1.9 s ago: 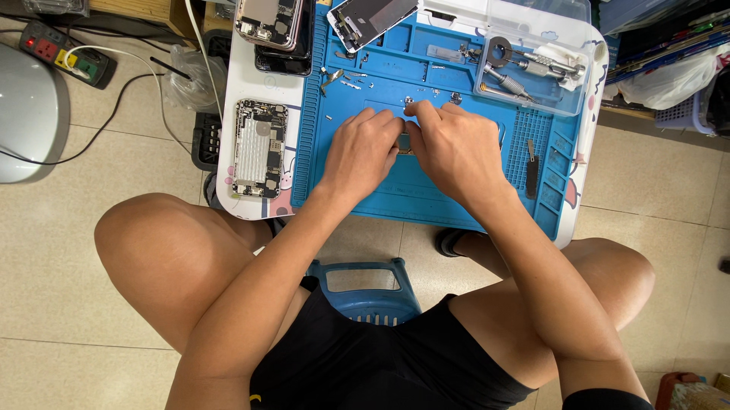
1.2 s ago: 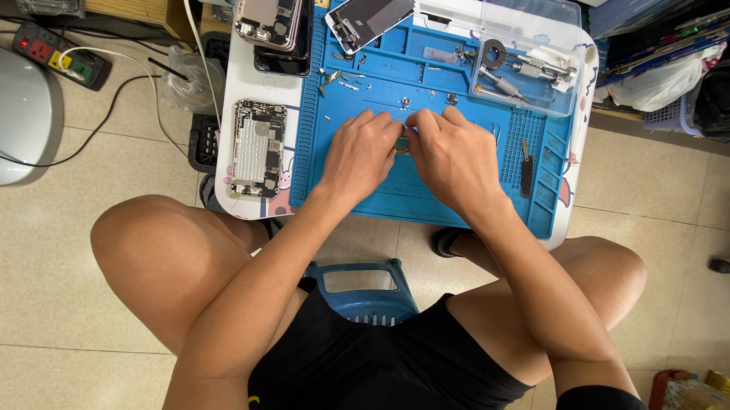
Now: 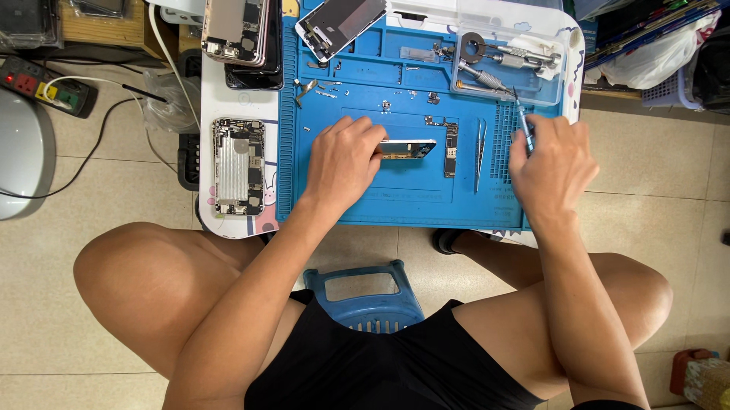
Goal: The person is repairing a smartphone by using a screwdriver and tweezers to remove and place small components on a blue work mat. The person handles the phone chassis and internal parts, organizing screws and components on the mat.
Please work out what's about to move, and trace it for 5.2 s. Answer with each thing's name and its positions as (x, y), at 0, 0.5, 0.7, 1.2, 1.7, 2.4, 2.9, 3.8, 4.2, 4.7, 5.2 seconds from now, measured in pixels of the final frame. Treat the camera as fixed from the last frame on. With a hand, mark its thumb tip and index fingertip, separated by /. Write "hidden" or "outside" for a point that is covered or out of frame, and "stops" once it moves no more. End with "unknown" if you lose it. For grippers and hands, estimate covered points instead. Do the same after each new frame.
gold phone chassis: (397, 149) (397, 149) (395, 149) (396, 150) (400, 151) (412, 156) stops
light blue precision screwdriver: (525, 125) (508, 130) (510, 118) stops
curved metal tweezers: (479, 155) (479, 155) (479, 155) (473, 143) (479, 105) (495, 75) (474, 70) (475, 73) (485, 114) (472, 122) (498, 117)
left hand: (375, 150)/(377, 146) (374, 154)/(374, 152) (371, 156)/(376, 148) (366, 156)/(382, 142) (376, 157)/(383, 146) (399, 158)/(401, 152) (407, 139)/(408, 149) (405, 132)/(411, 121) (412, 134)/(412, 120) (409, 140)/(415, 135) (411, 141)/(414, 136)
right hand: (522, 130)/(530, 120) (504, 142)/(520, 125) (501, 132)/(521, 117) (479, 141)/(491, 149) (498, 97)/(482, 86) (468, 75)/(470, 70) (456, 73)/(454, 73) (455, 74)/(453, 71) (461, 119)/(453, 123) (448, 127)/(436, 132) (492, 119)/(488, 116)

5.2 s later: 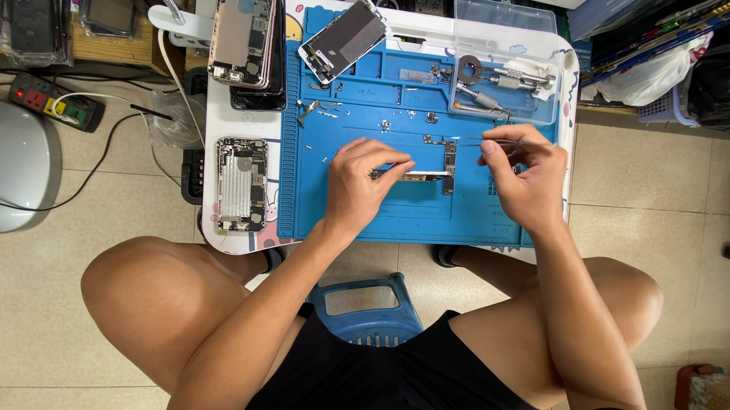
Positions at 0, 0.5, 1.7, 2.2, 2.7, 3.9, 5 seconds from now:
light blue precision screwdriver: (507, 136) (507, 136) (518, 150) (497, 174) (463, 160) (460, 160) (466, 153)
curved metal tweezers: (493, 142) (493, 180) (470, 170) stops
left hand: (409, 161)/(412, 156) (409, 161)/(410, 157) (412, 164)/(410, 161) (409, 164)/(411, 160) (408, 164)/(411, 161) (409, 168)/(411, 157) (399, 157)/(388, 147)
right hand: (488, 141)/(484, 138) (492, 177)/(487, 169) (509, 142)/(495, 139) (481, 169)/(469, 155) (448, 158)/(437, 161) (449, 156)/(439, 158) (458, 147)/(444, 150)

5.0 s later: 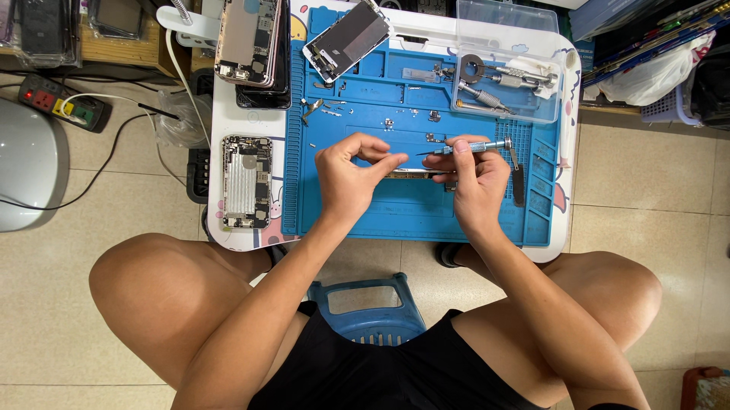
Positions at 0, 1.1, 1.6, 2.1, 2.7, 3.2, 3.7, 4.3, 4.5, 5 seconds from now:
gold phone chassis: (415, 173) (408, 176) (405, 173) (398, 173) (395, 172) stops
light blue precision screwdriver: (468, 148) (470, 148) (447, 168) (431, 171) (425, 166) (423, 167) (416, 172) hidden hidden hidden
left hand: (402, 154)/(390, 144) (387, 177)/(394, 169) (380, 175)/(385, 169) (380, 177)/(386, 167) (380, 177)/(386, 167) (378, 177)/(386, 166) stops
right hand: (460, 144)/(447, 147) (458, 146)/(458, 141) (451, 154)/(436, 162) (411, 166)/(417, 168) (408, 160)/(413, 165) (409, 159)/(412, 165) (402, 158)/(401, 155) (399, 158)/(396, 153) (396, 155)/(396, 153) (393, 154)/(392, 151)

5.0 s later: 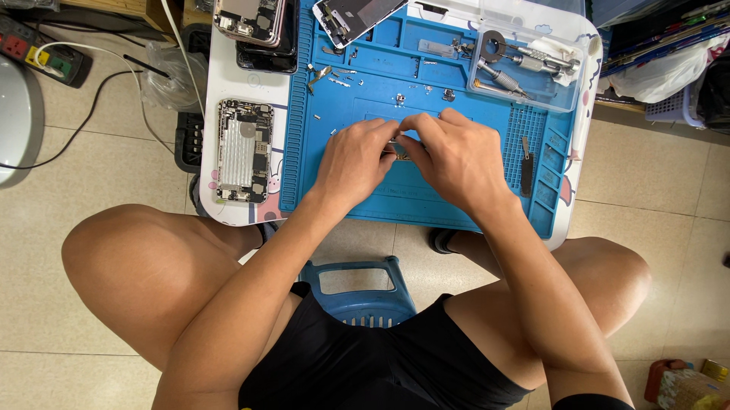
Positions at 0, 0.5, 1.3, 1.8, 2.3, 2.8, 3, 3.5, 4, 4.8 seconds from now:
gold phone chassis: (399, 150) (401, 149) (400, 149) (404, 151) (402, 150) (401, 150) (400, 150) (400, 151) (404, 151) (422, 149)
left hand: (387, 154)/(397, 139) (389, 154)/(395, 142) (388, 157)/(398, 137) (389, 156)/(402, 136) (389, 158)/(400, 137) (389, 158)/(397, 139) (389, 157)/(397, 138) (388, 156)/(398, 140) (389, 159)/(401, 139) (406, 154)/(405, 140)
right hand: (409, 131)/(408, 128) (410, 127)/(410, 118) (416, 124)/(418, 127) (420, 133)/(425, 137) (414, 134)/(421, 136) (414, 134)/(418, 135) (414, 133)/(413, 132) (415, 134)/(422, 134) (419, 139)/(423, 133) (565, 105)/(574, 115)

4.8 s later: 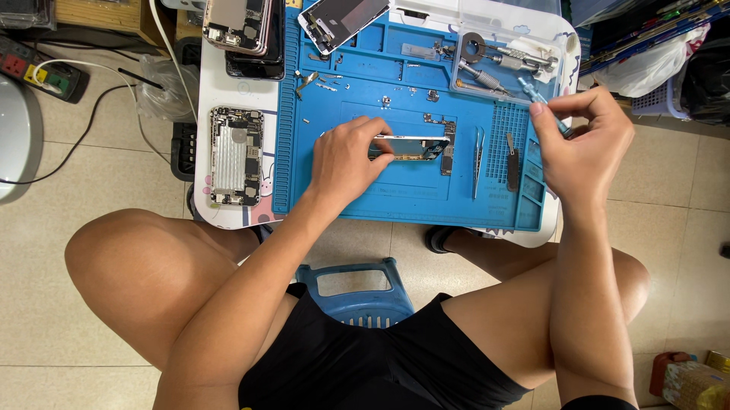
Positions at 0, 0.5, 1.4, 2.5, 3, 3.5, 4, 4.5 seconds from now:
gold phone chassis: (407, 148) (407, 146) (406, 146) (385, 131) (385, 149) (388, 150) (396, 152) (396, 153)
light blue precision screwdriver: (544, 108) (524, 129) hidden (512, 130) stops
curved metal tweezers: (477, 164) (477, 164) (477, 164) (477, 164) (477, 164) (486, 146) (487, 81) (447, 57)
left hand: (392, 154)/(390, 140) (388, 152)/(382, 148) (388, 157)/(382, 146) (393, 145)/(381, 130) (369, 150)/(381, 141) (372, 144)/(383, 133) (366, 158)/(385, 135) (357, 161)/(386, 134)
right hand: (539, 100)/(548, 109) (516, 139)/(523, 140) (455, 144)/(458, 129) (418, 151)/(415, 153) (489, 150)/(501, 166) (487, 157)/(490, 163) (486, 97)/(486, 76) (456, 69)/(454, 64)

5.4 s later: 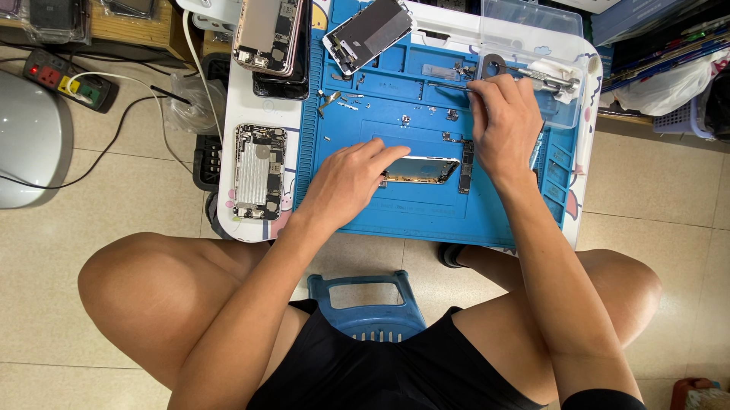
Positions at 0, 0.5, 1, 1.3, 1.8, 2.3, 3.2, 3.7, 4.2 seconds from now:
curved metal tweezers: (467, 90) (459, 94) (458, 100) (433, 173) (417, 201) (414, 202) (484, 192) (434, 201) (432, 201)
left hand: (374, 176)/(405, 148) (378, 177)/(404, 149) (379, 178)/(404, 146) (376, 179)/(403, 146) (376, 181)/(405, 147) (376, 179)/(404, 148) (387, 182)/(396, 167) (387, 179)/(390, 180) (388, 179)/(389, 180)
right hand: (473, 88)/(471, 86) (467, 89)/(466, 85) (478, 94)/(471, 93) (463, 166)/(453, 166) (433, 200)/(424, 194) (428, 201)/(423, 193) (494, 182)/(485, 175) (432, 195)/(429, 193) (430, 195)/(429, 192)

